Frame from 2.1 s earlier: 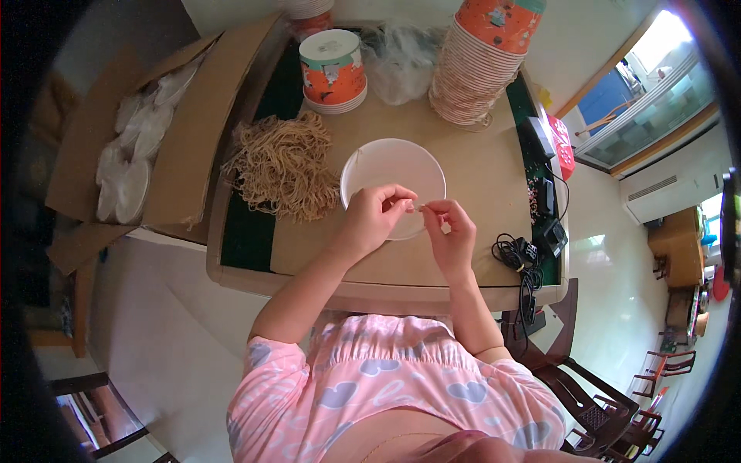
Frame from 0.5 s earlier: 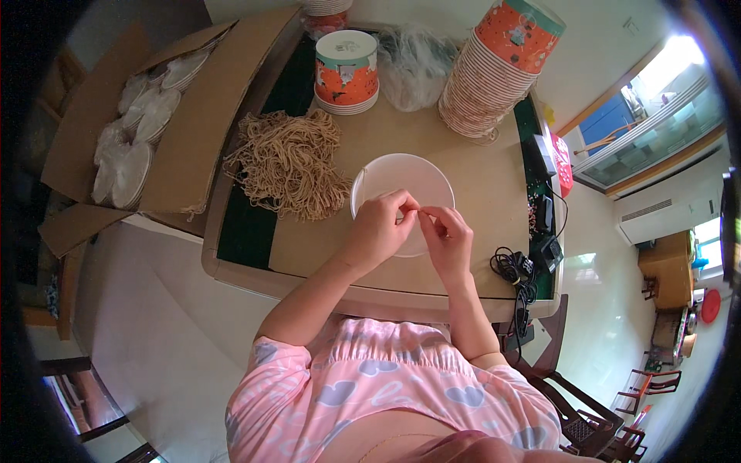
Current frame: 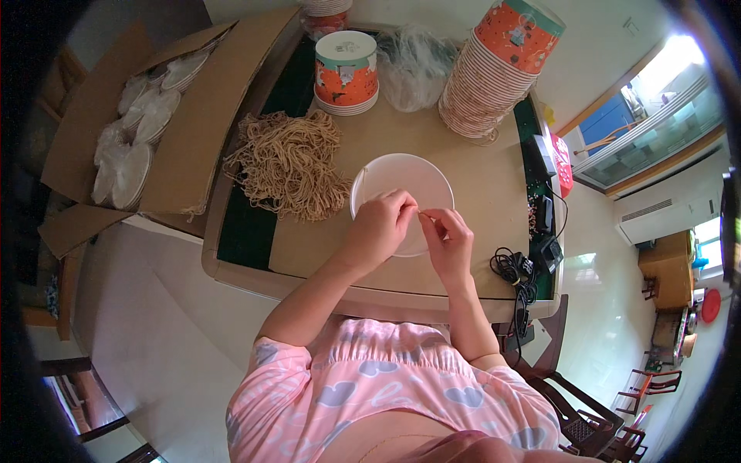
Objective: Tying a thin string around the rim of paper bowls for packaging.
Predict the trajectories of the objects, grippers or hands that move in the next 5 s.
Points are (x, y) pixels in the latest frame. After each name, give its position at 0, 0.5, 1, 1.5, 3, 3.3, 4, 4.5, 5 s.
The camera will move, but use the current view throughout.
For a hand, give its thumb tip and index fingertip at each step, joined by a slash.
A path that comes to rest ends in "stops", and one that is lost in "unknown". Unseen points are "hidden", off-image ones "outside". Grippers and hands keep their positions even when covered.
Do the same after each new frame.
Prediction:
orange and teal paper bowl: (403, 199) (402, 195) (399, 208) (399, 212) (423, 295) (492, 236) (543, 11) (522, 29) (522, 29)
thin beige string: (418, 212) (424, 208) (444, 213) (450, 196) hidden hidden hidden hidden hidden
left hand: (413, 208)/(409, 206) (422, 207)/(417, 205) (435, 203)/(432, 210) (440, 196)/(436, 197) (384, 234)/(392, 229) (363, 231)/(364, 212) (330, 221)/(330, 210) (338, 209)/(338, 199) (327, 165)/(329, 153)
right hand: (424, 219)/(426, 215) (430, 217)/(431, 214) (447, 226)/(453, 223) (443, 198)/(446, 183) (417, 255)/(406, 253) (519, 176)/(513, 169) outside outside outside

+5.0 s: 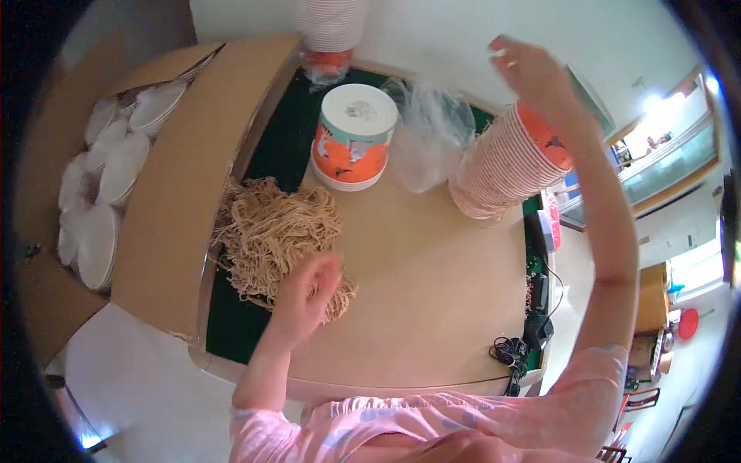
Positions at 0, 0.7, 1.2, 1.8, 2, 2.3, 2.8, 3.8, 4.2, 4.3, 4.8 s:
orange and teal paper bowl: (353, 132) (363, 115) (383, 83) (441, 311) (432, 316) (435, 324) (435, 324) (435, 324) (435, 324) (434, 318) (442, 307)
thin beige string: hidden hidden hidden hidden hidden (303, 222) (341, 286) (402, 374) (427, 378) (426, 378) (420, 378)
left hand: (336, 275)/(337, 258) (341, 103)/(319, 96) (328, 68)/(315, 53) (309, 249)/(307, 243) (314, 229)/(312, 226) (300, 188)/(298, 183) outside (425, 393)/(419, 393) (439, 365)/(450, 350) (439, 352)/(441, 338) (439, 329)/(441, 317)
right hand: (504, 64)/(503, 51) (404, 135)/(407, 100) (436, 141)/(442, 73) (472, 274)/(472, 259) (462, 289)/(465, 272) (497, 296)/(501, 281) (502, 404)/(529, 387) (422, 395)/(429, 390) (442, 365)/(446, 364) (445, 354)/(449, 352) (437, 348)/(446, 346)

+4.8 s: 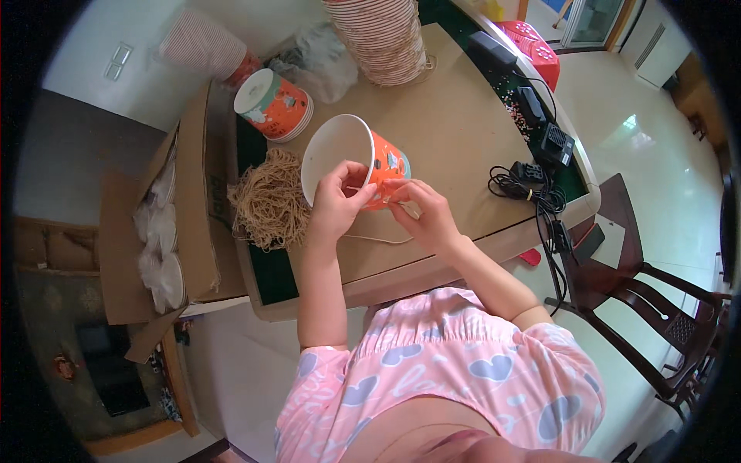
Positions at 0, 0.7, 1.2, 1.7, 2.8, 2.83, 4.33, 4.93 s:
orange and teal paper bowl: (355, 164) (360, 150) (358, 150) (359, 154) (353, 173) (354, 173) (354, 169) (348, 173)
thin beige string: (391, 242) (381, 239) (392, 231) (396, 228) (395, 187) (395, 186) (401, 168) (397, 188)
left hand: (375, 186)/(373, 174) (398, 170)/(398, 160) (398, 175)/(397, 160) (396, 166)/(400, 161) (382, 165)/(381, 164) (383, 165)/(380, 163) (389, 162)/(393, 168) (385, 163)/(392, 166)
right hand: (394, 205)/(398, 199) (410, 178)/(412, 172) (406, 166)/(410, 158) (406, 168)/(408, 159) (389, 175)/(392, 165) (389, 175)/(394, 166) (399, 159)/(396, 156) (400, 174)/(385, 158)

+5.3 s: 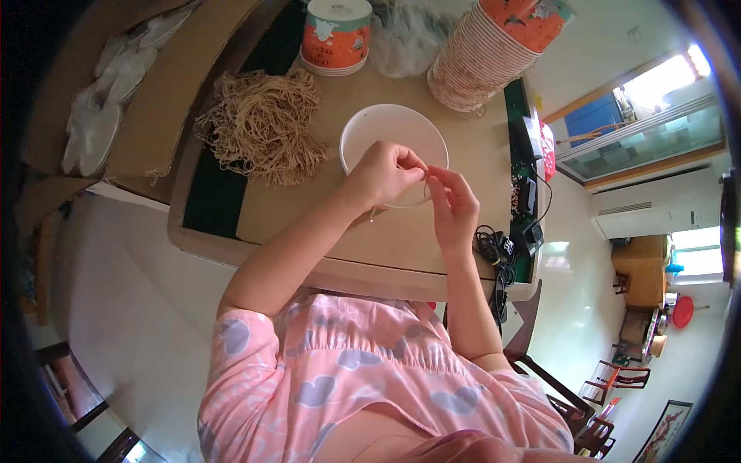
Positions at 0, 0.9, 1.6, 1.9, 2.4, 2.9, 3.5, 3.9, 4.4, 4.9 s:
orange and teal paper bowl: (394, 154) (395, 155) (399, 153) (399, 163) (397, 163) (393, 170) stops
thin beige string: (425, 189) (421, 177) (417, 175) (416, 173) (417, 174) (414, 176) (407, 175) stops
left hand: (420, 174)/(419, 173) (416, 171)/(419, 167) (413, 168)/(412, 164) (414, 170)/(413, 167) (409, 171)/(409, 169) (406, 169)/(405, 168) (398, 173)/(395, 167) stops
right hand: (432, 180)/(431, 169) (427, 177)/(428, 175) (421, 184)/(426, 179) (417, 183)/(420, 181) (422, 180)/(427, 175) (417, 182)/(421, 177) (417, 181)/(420, 175) (411, 182)/(413, 177) stops

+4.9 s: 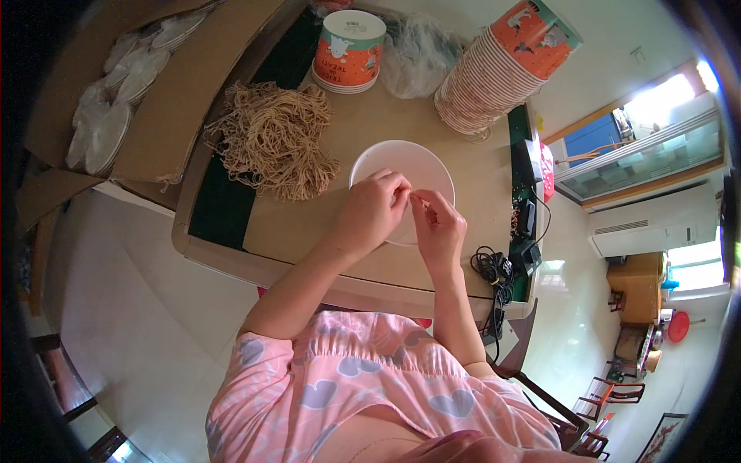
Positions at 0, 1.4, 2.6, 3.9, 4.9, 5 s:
orange and teal paper bowl: (402, 191) (400, 184) (402, 167) (403, 161) (413, 159) (413, 159)
thin beige string: (412, 193) (452, 216) (408, 136) (385, 240) (405, 206) (405, 203)
left hand: (405, 194)/(404, 189) (470, 202)/(463, 206) (391, 153)/(409, 144) (390, 209)/(400, 198) (414, 241)/(411, 236) (416, 235)/(410, 229)
right hand: (416, 202)/(418, 197) (440, 224)/(446, 219) (423, 125)/(420, 115) (413, 238)/(417, 228) (410, 245)/(414, 225) (409, 241)/(415, 233)

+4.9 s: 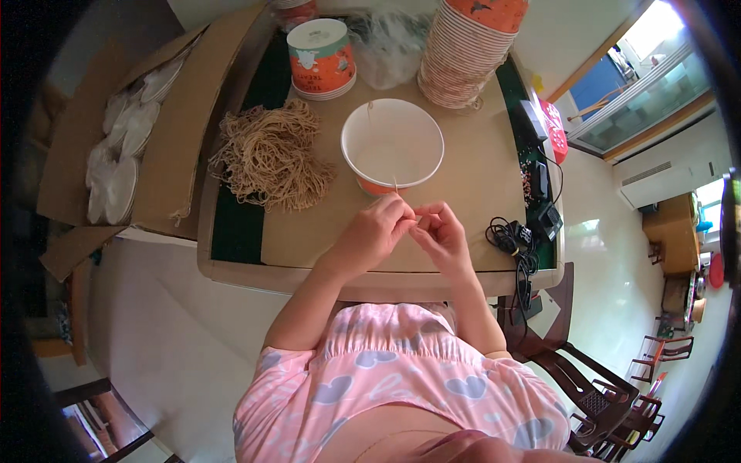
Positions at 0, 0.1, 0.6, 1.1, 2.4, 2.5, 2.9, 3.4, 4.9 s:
orange and teal paper bowl: (393, 146) (393, 146) (391, 145) (391, 147) (386, 169) (383, 176) (377, 181) (376, 178) (368, 175)
thin beige string: (397, 193) (397, 190) (407, 213) (413, 187) (394, 217) (410, 214) (418, 198) (414, 197) (417, 179)
left hand: (412, 225)/(407, 221) (413, 219)/(406, 214) (406, 172)/(412, 166) (409, 180)/(414, 180) (369, 152)/(367, 149) (385, 174)/(385, 162) (426, 228)/(415, 213) (416, 197)/(405, 190) (418, 194)/(411, 188)
right hand: (411, 230)/(412, 210) (411, 226)/(415, 217) (420, 194)/(421, 196) (415, 187)/(415, 191) (417, 195)/(420, 192) (418, 195)/(420, 193) (421, 197)/(426, 196) (423, 195)/(422, 192) (423, 176)/(429, 176)

